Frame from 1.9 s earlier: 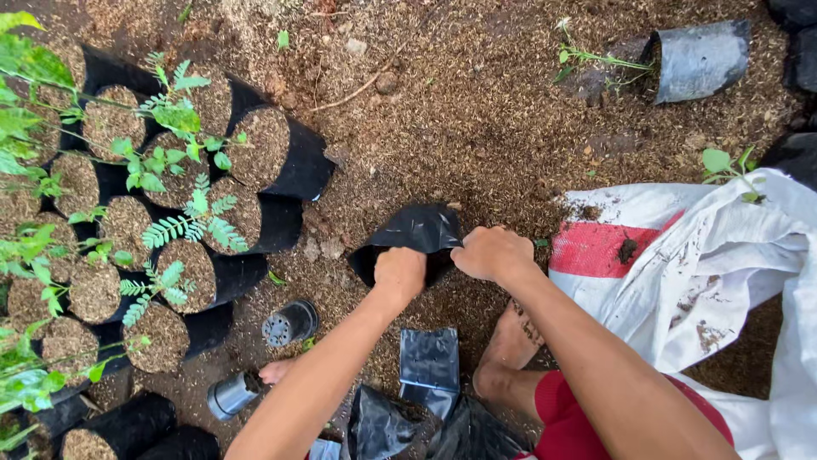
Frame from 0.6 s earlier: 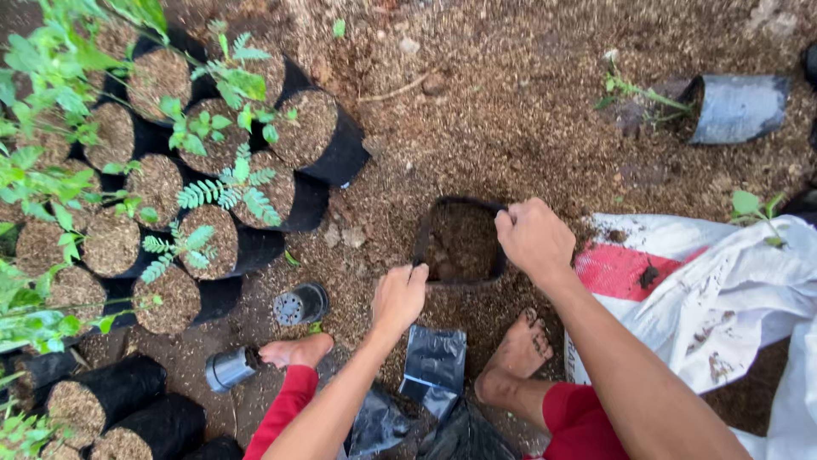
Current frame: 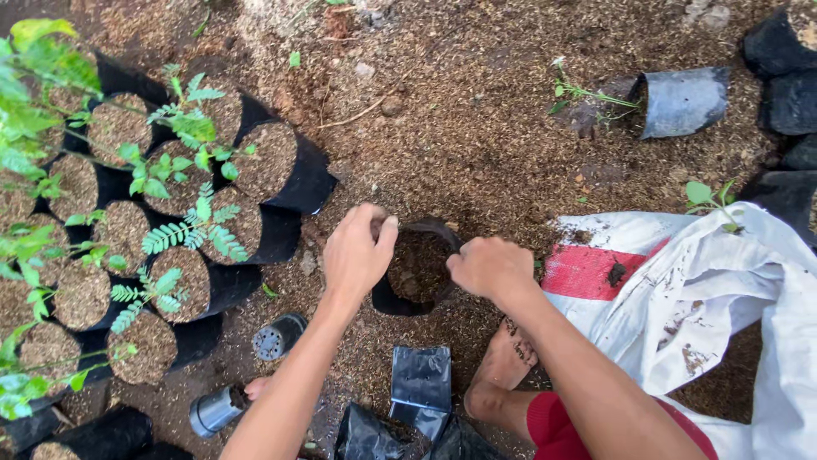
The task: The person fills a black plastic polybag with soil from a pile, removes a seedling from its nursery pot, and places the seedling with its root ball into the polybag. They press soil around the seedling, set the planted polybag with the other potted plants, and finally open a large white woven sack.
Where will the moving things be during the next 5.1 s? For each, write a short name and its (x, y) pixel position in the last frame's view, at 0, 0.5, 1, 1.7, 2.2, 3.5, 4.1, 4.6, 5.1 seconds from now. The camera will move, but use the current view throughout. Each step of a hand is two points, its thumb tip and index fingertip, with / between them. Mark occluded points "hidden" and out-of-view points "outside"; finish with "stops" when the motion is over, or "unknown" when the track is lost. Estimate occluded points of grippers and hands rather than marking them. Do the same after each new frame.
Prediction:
handful of soil: hidden hidden (463, 221) (425, 244) (435, 264) hidden hidden hidden hidden
left hand: (393, 221)/(382, 222) (509, 246)/(506, 203) (474, 240)/(476, 227) (429, 254)/(428, 244) (445, 283)/(439, 251) (380, 289)/(378, 298) (428, 266)/(435, 250) (441, 277)/(441, 275) (442, 280)/(442, 277)
right hand: (457, 259)/(467, 264) (438, 357)/(439, 345) (432, 365)/(442, 359) (428, 362)/(439, 349) (425, 362)/(439, 351) (452, 251)/(465, 255) (453, 272)/(472, 271) (460, 275)/(477, 272) (464, 269)/(480, 265)

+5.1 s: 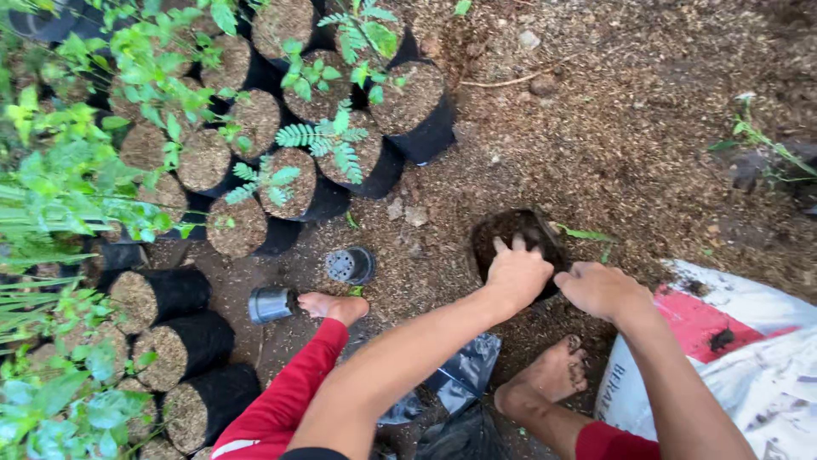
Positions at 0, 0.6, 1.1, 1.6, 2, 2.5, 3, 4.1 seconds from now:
black plastic polybag: (516, 253) (510, 260) (499, 263) (478, 255) (466, 253) (458, 251) (474, 250) hidden
leafy seedling with root ball: hidden hidden outside outside outside outside outside (518, 246)
black nursery bag pot: outside outside outside outside outside outside outside (434, 287)
left hand: (530, 280)/(529, 276) (521, 271)/(522, 266) (513, 275)/(515, 275) (497, 268)/(495, 270) (484, 274)/(493, 266) (480, 279)/(475, 268) (496, 269)/(504, 262) (388, 259)/(423, 247)
right hand: (560, 278)/(573, 280) (555, 283)/(566, 287) (560, 283)/(569, 285) outside outside outside outside (501, 307)/(491, 317)

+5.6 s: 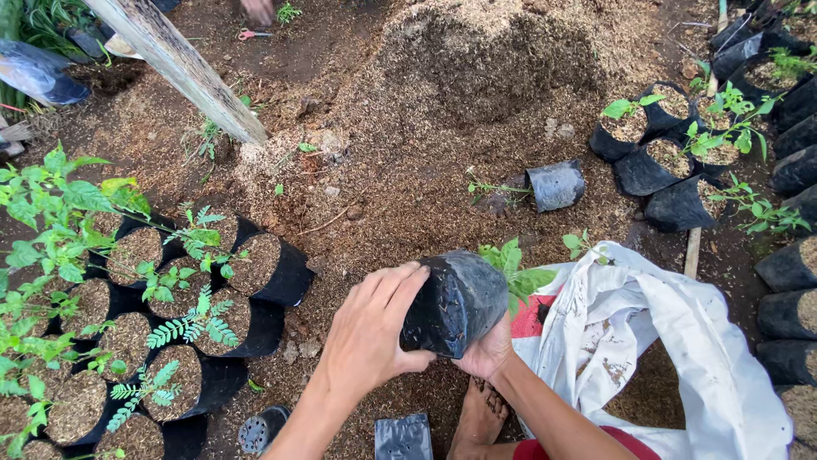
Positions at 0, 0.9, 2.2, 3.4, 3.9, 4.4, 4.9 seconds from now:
leafy seedling with root ball: (508, 275) (515, 291) (490, 263) (464, 262) (466, 256) (484, 250) (507, 233)
black nursery bag pot: (453, 303) (458, 312) (265, 313) hidden hidden hidden hidden
left hand: (425, 363)/(420, 267) (447, 350)/(457, 330) (199, 343)/(199, 334) (185, 437)/(172, 423) (298, 459)/outside outside (437, 222)/(407, 207)
right hand: (496, 279)/(442, 281) (498, 287)/(435, 286) (542, 269)/(487, 249) (533, 265)/(477, 249) (537, 259)/(476, 242) (560, 257)/(499, 229) (572, 236)/(511, 204)

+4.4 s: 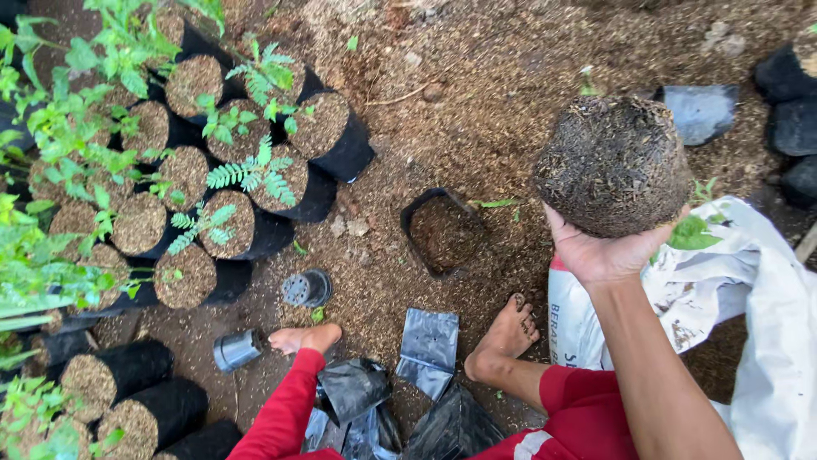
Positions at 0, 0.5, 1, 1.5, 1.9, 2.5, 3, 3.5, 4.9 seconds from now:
leafy seedling with root ball: (615, 170) (659, 159) (649, 157) (663, 163) (696, 164) (686, 162) (662, 163) (715, 165) (719, 127)
left hand: (288, 354)/(267, 341) (583, 117)/(522, 94) (585, 135)/(556, 108) (602, 147)/(587, 79) (539, 159)/(550, 103) (586, 104)/(556, 90) (628, 138)/(593, 97) (627, 113)/(599, 89) (660, 117)/(635, 113)
right hand: (697, 203)/(620, 151) (739, 180)/(659, 121) (697, 144)/(621, 128) (710, 151)/(647, 127) (750, 155)/(681, 123) (727, 154)/(669, 127) (672, 160)/(625, 144) (741, 154)/(690, 130) (738, 163)/(678, 145)

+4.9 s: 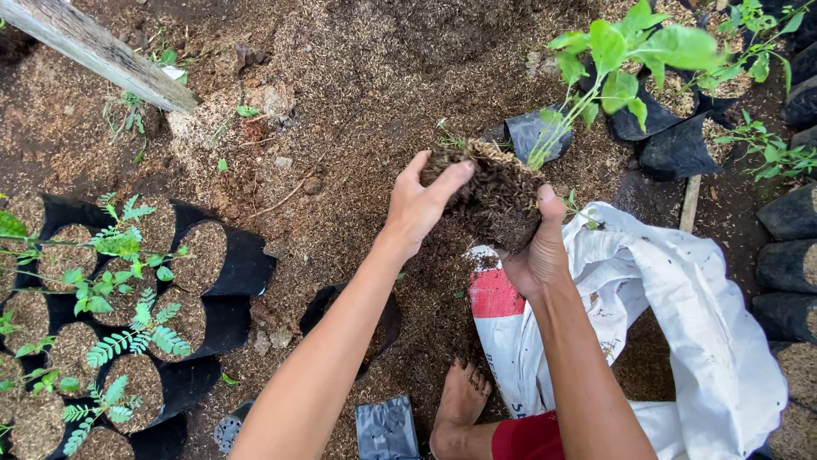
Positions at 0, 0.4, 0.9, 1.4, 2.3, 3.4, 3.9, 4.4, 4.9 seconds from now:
leafy seedling with root ball: (523, 160) (524, 167) (513, 174) (495, 163) (503, 162) (489, 180) (440, 179) (485, 183) (492, 183)
left hand: (468, 169)/(460, 163) (493, 172)/(470, 147) (462, 166)/(452, 168) (471, 176)/(468, 179) (468, 160)/(470, 161) (466, 191)/(473, 189) (452, 206)/(434, 174) (454, 203)/(449, 183) (438, 210)/(433, 200)
right hand: (546, 188)/(507, 179) (531, 194)/(509, 166) (533, 196)/(492, 186) (533, 177)/(488, 185) (509, 193)/(508, 189) (520, 182)/(504, 186) (522, 180)/(509, 184) (483, 199)/(469, 200) (489, 198)/(482, 196)

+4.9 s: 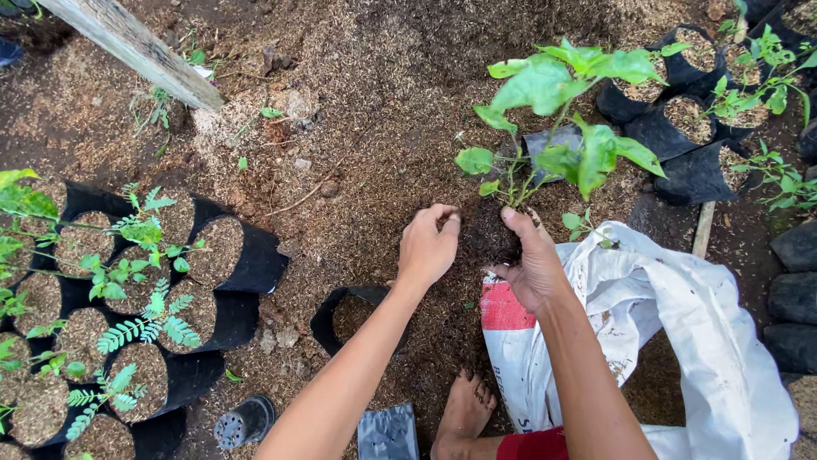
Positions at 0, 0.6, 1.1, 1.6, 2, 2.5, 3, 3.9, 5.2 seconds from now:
black plastic polybag: (354, 319) (354, 319) (356, 328) (359, 332) (369, 317) (375, 322) (372, 310) (357, 321) (385, 310)
leafy seedling with root ball: (513, 198) (366, 241) (308, 315) (333, 311) (358, 332) (382, 381) (372, 350) (344, 359) (344, 359)
left hand: (455, 221)/(450, 211) (427, 275)/(402, 226) (365, 344)/(346, 307) (380, 325)/(359, 295) (351, 315)/(351, 297) (385, 338)/(388, 324) (384, 331)/(376, 304) (325, 358)/(323, 328) (449, 276)/(465, 243)
right hand: (509, 212)/(500, 210) (443, 237)/(428, 222) (397, 303)/(398, 296) (400, 319)/(399, 304) (401, 320)/(406, 297) (410, 339)/(414, 296) (421, 344)/(408, 295) (397, 332)/(385, 285) (383, 349)/(385, 333)

